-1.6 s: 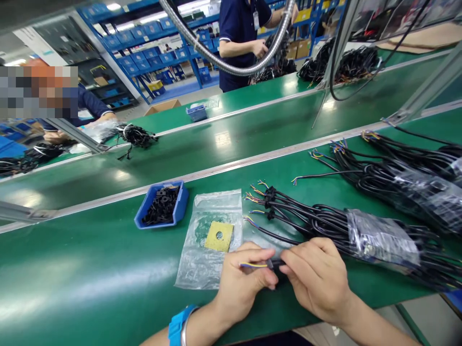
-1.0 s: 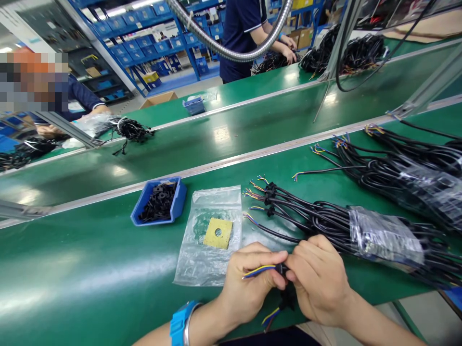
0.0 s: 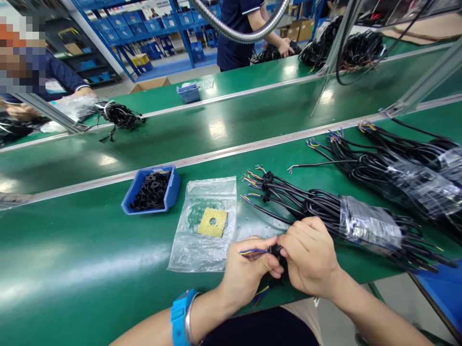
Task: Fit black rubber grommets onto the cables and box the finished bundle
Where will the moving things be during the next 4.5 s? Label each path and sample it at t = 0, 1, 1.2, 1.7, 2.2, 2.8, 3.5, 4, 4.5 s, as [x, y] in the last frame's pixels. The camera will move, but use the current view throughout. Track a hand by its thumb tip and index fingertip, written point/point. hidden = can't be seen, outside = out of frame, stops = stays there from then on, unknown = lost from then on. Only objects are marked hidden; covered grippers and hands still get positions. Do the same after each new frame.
plastic-wrapped black cable bundle: [350, 220] [348, 221] [348, 222] [344, 223] [343, 225] [332, 233] [301, 221] stops
black rubber grommet: [274, 251] [272, 250] [272, 246] [259, 264] [259, 264] hidden hidden hidden hidden
left hand: [283, 260]/[278, 241] [285, 264]/[280, 238] [279, 264]/[269, 224] [247, 253]/[259, 254] [247, 243]/[249, 225] [205, 232]/[217, 227] [155, 183]/[154, 183] [145, 196]/[139, 192] [113, 195]/[124, 192]
right hand: [284, 246]/[283, 253] [282, 249]/[280, 258] [282, 245]/[276, 245] [279, 253]/[268, 243] [250, 237]/[249, 233] [250, 246]/[245, 233] [253, 254]/[246, 240] unknown

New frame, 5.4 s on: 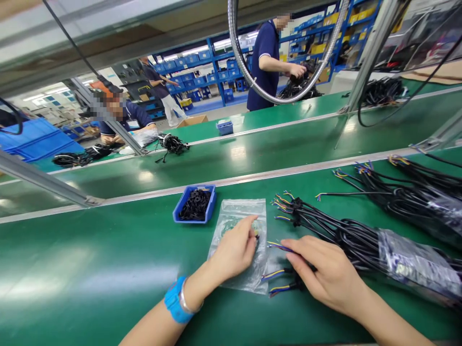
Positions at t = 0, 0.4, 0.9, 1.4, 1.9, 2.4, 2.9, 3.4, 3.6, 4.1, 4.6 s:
plastic-wrapped black cable bundle: [383, 254] [383, 251] [384, 249] [391, 249] [393, 245] [394, 245] [393, 245] [388, 247] [387, 245] [387, 246] [382, 249]
black rubber grommet: [256, 236] [272, 248] [277, 252] [301, 252] [298, 254] [305, 261] [304, 252] [301, 252] [308, 259] stops
left hand: [254, 239]/[259, 218] [273, 254]/[273, 241] [280, 262]/[275, 246] [309, 263]/[297, 244] [305, 262]/[303, 243] [309, 268]/[303, 252] [312, 256]/[306, 248] [314, 257]/[303, 249] [318, 265]/[308, 258] [322, 266]/[311, 252] [319, 270]/[311, 253]
right hand: [293, 256]/[282, 245] [293, 251]/[284, 248] [291, 257]/[282, 251] [316, 258]/[309, 253] [313, 260]/[308, 253] [318, 261]/[315, 269] [313, 258]/[311, 263] [317, 253]/[312, 259] [318, 254]/[315, 264] [316, 258]/[312, 264] [317, 258]/[309, 260]

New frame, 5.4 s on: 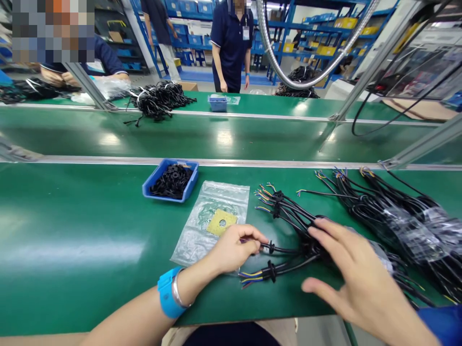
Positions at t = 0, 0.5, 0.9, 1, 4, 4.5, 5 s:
plastic-wrapped black cable bundle: [346, 250] [362, 259] [379, 336] outside outside stops
left hand: [261, 246]/[268, 244] [267, 236]/[273, 224] unknown
right hand: [304, 270]/[310, 228] [352, 274]/[359, 222] [379, 300]/[322, 244] [380, 295]/[319, 247] outside unknown

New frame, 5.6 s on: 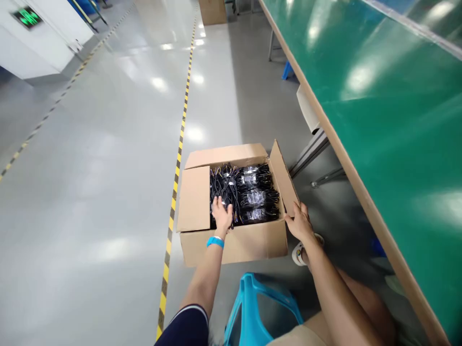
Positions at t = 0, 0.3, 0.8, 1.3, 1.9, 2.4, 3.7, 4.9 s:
plastic-wrapped black cable bundle: [221, 199] [220, 204] [220, 204] [219, 201] [186, 199] [195, 201] [221, 201] [220, 198]
left hand: [230, 205]/[223, 197] [215, 222]/[204, 210] [169, 229]/[153, 223] [223, 208]/[210, 201] [197, 209]/[176, 200] [204, 211]/[186, 200] [225, 209]/[218, 206] [230, 204]/[213, 191]
right hand: [284, 210]/[290, 202] [282, 216]/[289, 204] [287, 216]/[294, 204] [287, 216]/[296, 204] [289, 218]/[299, 205] [288, 219]/[299, 205] [283, 220]/[296, 205] [282, 220]/[294, 205]

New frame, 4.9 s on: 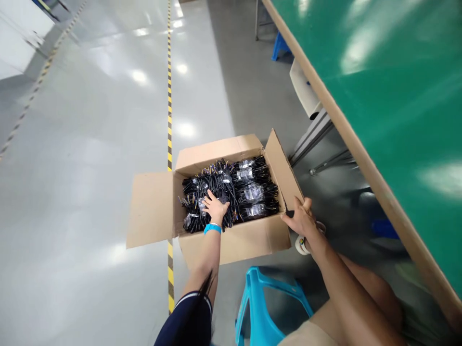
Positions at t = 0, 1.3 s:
cardboard box: [230, 199] [219, 208]
left hand: [228, 203]/[208, 191] [241, 250]/[234, 240]
right hand: [283, 215]/[294, 198] [284, 310]/[283, 293]

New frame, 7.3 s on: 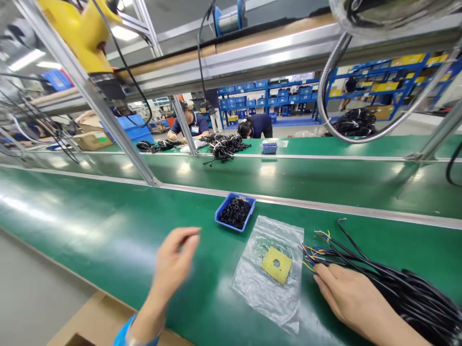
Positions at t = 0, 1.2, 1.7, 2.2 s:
plastic-wrapped black cable bundle: [411, 298] [456, 329] [461, 328] outside
black rubber grommet: hidden [278, 252] [290, 265] [314, 278]
left hand: [219, 232]/[221, 226] [278, 254]/[277, 253] [289, 269]/[286, 273] [315, 280]/[315, 269]
right hand: [319, 279]/[320, 285] [330, 298]/[319, 289] [332, 291]/[320, 281] [336, 289]/[326, 288]

